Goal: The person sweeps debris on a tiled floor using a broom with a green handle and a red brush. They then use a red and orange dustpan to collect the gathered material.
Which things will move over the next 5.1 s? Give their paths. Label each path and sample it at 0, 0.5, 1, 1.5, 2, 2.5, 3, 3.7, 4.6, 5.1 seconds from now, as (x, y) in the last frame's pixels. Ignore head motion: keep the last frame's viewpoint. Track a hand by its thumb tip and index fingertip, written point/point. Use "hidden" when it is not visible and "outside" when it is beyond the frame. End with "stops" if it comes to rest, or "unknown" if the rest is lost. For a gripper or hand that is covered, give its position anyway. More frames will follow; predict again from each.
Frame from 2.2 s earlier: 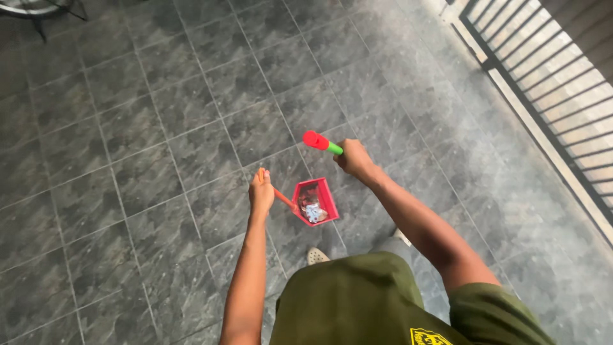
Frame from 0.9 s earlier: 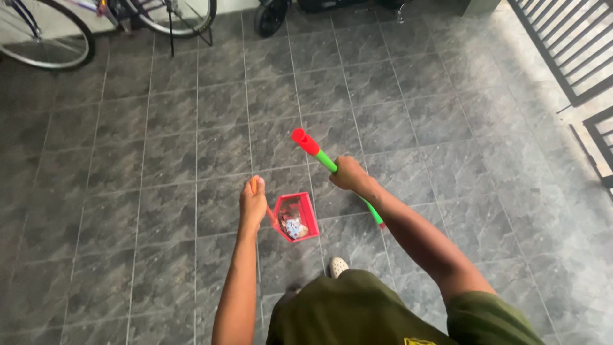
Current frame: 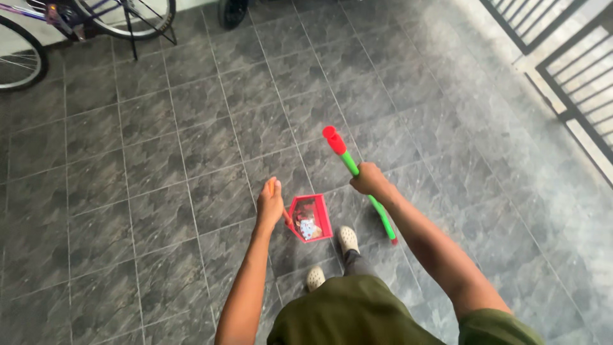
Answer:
green-handled broom with red brush: (353, 169) (373, 183) (385, 191) (388, 194) (393, 217) (416, 235) (479, 259) (408, 276) (410, 315) (427, 338)
red dustpan with orange handle: (308, 218) (316, 222) (322, 221) (327, 230) stops
left hand: (277, 183)/(274, 180) (302, 187)/(297, 182) (315, 192)/(306, 185) (324, 180)/(303, 171) (420, 213)/(426, 204) (458, 261)/(426, 264) (510, 303)/(498, 308) (433, 318)/(421, 311) (384, 325)/outside outside
right hand: (353, 182)/(359, 178) (366, 184)/(372, 192) (377, 190)/(382, 197) (379, 195)/(384, 198) (374, 214)/(378, 213) (386, 232)/(388, 232) (451, 242)/(451, 240) (380, 260)/(380, 258) (391, 297)/(396, 297) (406, 306)/(410, 304)

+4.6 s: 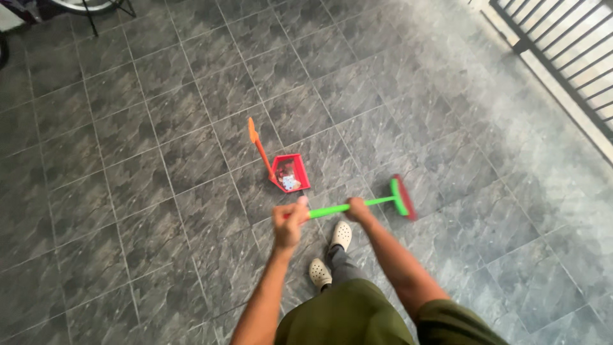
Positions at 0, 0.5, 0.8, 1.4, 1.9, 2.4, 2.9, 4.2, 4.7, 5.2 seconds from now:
green-handled broom with red brush: (343, 208) (348, 213) (419, 186) (375, 180) (469, 176) (439, 158) (486, 146) (482, 108) (420, 90) (465, 66)
left hand: (302, 199)/(302, 221) (295, 233)/(293, 262) (388, 182)/(382, 205) (384, 157)/(381, 182) (466, 165)/(457, 185) (494, 120)/(473, 149) (471, 141)/(475, 147) (475, 92)/(468, 112) (433, 39)/(425, 66) (445, 55)/(449, 57)
right hand: (338, 207)/(343, 208) (348, 210)/(353, 209) (408, 188)/(408, 183) (358, 182)/(356, 179) (455, 180)/(458, 179) (404, 171)/(404, 172) (462, 151)/(467, 148) (465, 118)/(471, 115) (400, 110)/(396, 110) (450, 83)/(452, 83)

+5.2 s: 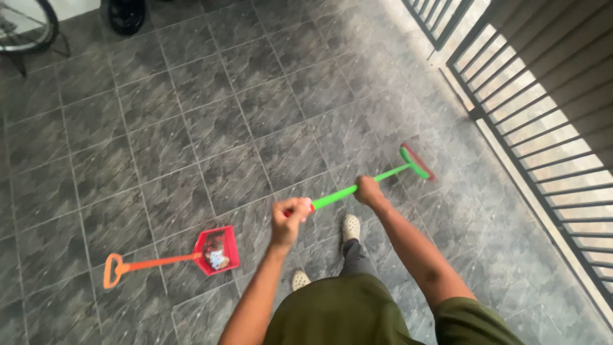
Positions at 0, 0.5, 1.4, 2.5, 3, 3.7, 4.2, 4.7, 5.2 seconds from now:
green-handled broom with red brush: (351, 190) (371, 176) (384, 160) (292, 217) (308, 251) (321, 271) (355, 312) (240, 326) (295, 321)
left hand: (305, 205)/(309, 207) (346, 166)/(340, 188) (347, 155)/(341, 179) (230, 228)/(230, 250) (260, 243)/(253, 264) (244, 294)/(248, 306) (310, 303)/(302, 319) outside (242, 344)/outside
right hand: (353, 188)/(356, 187) (363, 180)/(359, 173) (377, 166)/(381, 162) (297, 213)/(301, 211) (305, 247)/(307, 241) (319, 255)/(327, 252) (348, 302)/(349, 300) (245, 297)/(243, 295) (298, 294)/(306, 291)

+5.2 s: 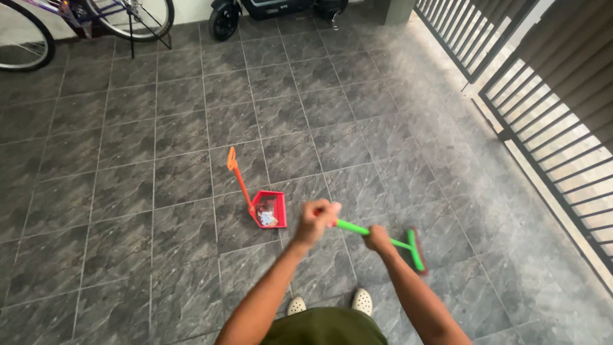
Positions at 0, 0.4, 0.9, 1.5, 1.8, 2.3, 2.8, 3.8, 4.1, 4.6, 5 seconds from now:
green-handled broom with red brush: (364, 231) (336, 242) (302, 229) (419, 244) (407, 235) (364, 198) (386, 209) (335, 182) (332, 188) (320, 160) (395, 178)
left hand: (335, 206)/(330, 222) (304, 217)/(291, 237) (247, 209)/(245, 233) (394, 214)/(386, 232) (381, 199)/(374, 221) (329, 157)/(327, 184) (348, 175)/(346, 194) (289, 153)/(285, 169) (301, 162)/(294, 181) (272, 120)/(276, 140) (342, 140)/(351, 159)
right hand: (357, 231)/(364, 232) (334, 239)/(331, 235) (303, 233)/(306, 232) (402, 242)/(408, 242) (389, 235)/(389, 235) (349, 208)/(350, 205) (373, 211)/(381, 210) (335, 189)/(339, 188) (332, 191)/(331, 191) (319, 176)/(321, 176) (388, 185)/(393, 186)

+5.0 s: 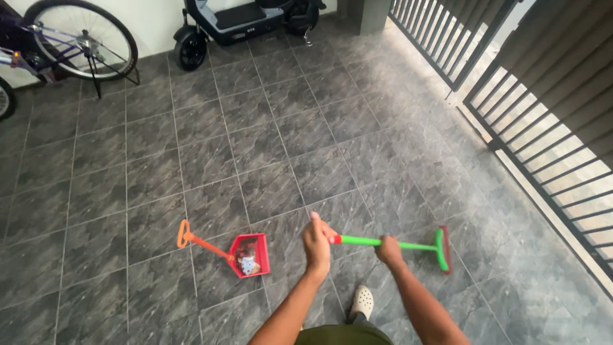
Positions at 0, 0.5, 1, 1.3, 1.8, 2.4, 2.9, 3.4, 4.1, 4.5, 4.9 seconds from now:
green-handled broom with red brush: (375, 242) (346, 244) (367, 242) (403, 231) (356, 216) (362, 208) (286, 203) (309, 198) (276, 214) (291, 238) (336, 316)
left hand: (310, 216)/(321, 236) (307, 216)/(311, 239) (320, 235)/(323, 259) (372, 214)/(371, 236) (339, 190)/(339, 213) (320, 197)/(314, 212) (247, 183)/(242, 204) (248, 166)/(249, 183) (250, 181)/(244, 200) (224, 209)/(227, 230) (301, 294)/(293, 314)
right hand: (370, 240)/(376, 239) (339, 248)/(340, 246) (363, 248)/(365, 246) (397, 233)/(398, 230) (343, 221)/(345, 223) (365, 213)/(367, 211) (289, 211)/(287, 209) (317, 204)/(320, 205) (279, 219)/(286, 222) (301, 237)/(305, 236) (333, 304)/(344, 303)

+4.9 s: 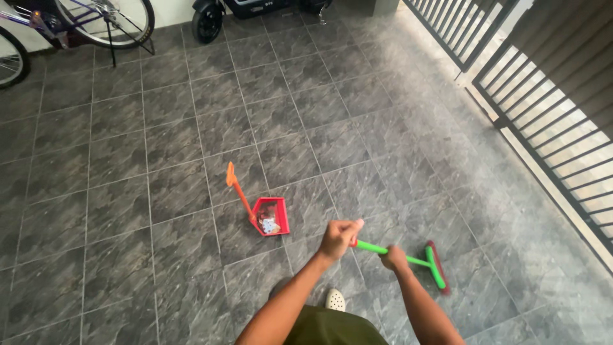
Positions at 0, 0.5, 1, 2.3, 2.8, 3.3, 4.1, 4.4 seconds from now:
green-handled broom with red brush: (382, 251) (294, 251) (304, 272) (365, 312) (353, 308) (361, 285) (314, 228) (304, 206)
left hand: (359, 223)/(351, 241) (274, 235)/(259, 257) (262, 242)/(253, 263) (337, 296)/(333, 309) (338, 300)/(326, 325) (317, 267)/(311, 290) (302, 199)/(284, 221) (256, 164)/(251, 186)
right hand: (372, 247)/(381, 247) (300, 245)/(300, 243) (316, 267)/(318, 265) (364, 300)/(369, 299) (346, 290)/(345, 288) (352, 271)/(355, 271) (310, 224)/(310, 224) (306, 209)/(309, 210)

